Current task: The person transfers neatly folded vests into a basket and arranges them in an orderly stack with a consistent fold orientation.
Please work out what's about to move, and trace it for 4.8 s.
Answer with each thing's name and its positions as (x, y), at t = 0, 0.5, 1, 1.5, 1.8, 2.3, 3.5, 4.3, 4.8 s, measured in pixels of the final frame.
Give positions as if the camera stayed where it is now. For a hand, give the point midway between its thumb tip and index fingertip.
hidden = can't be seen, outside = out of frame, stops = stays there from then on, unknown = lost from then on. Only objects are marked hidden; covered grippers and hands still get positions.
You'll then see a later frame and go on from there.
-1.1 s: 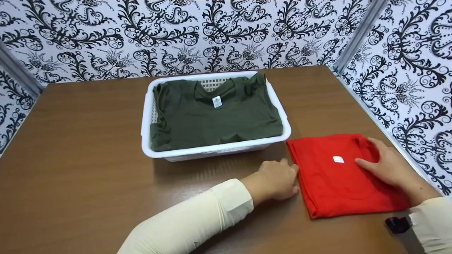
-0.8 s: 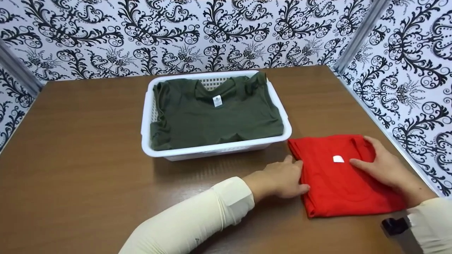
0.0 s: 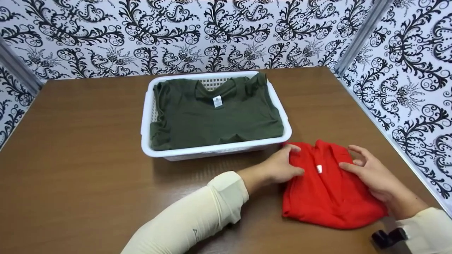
folded red vest: (331, 185) (329, 199) (320, 198) (312, 191) (292, 176) (247, 120) (216, 111) stops
left hand: (305, 163) (307, 180) (296, 177) (281, 176) (255, 164) (205, 104) (185, 98) (182, 105) (206, 113)
right hand: (345, 156) (337, 178) (344, 177) (344, 173) (332, 155) (284, 93) (244, 92) (248, 94) (225, 109)

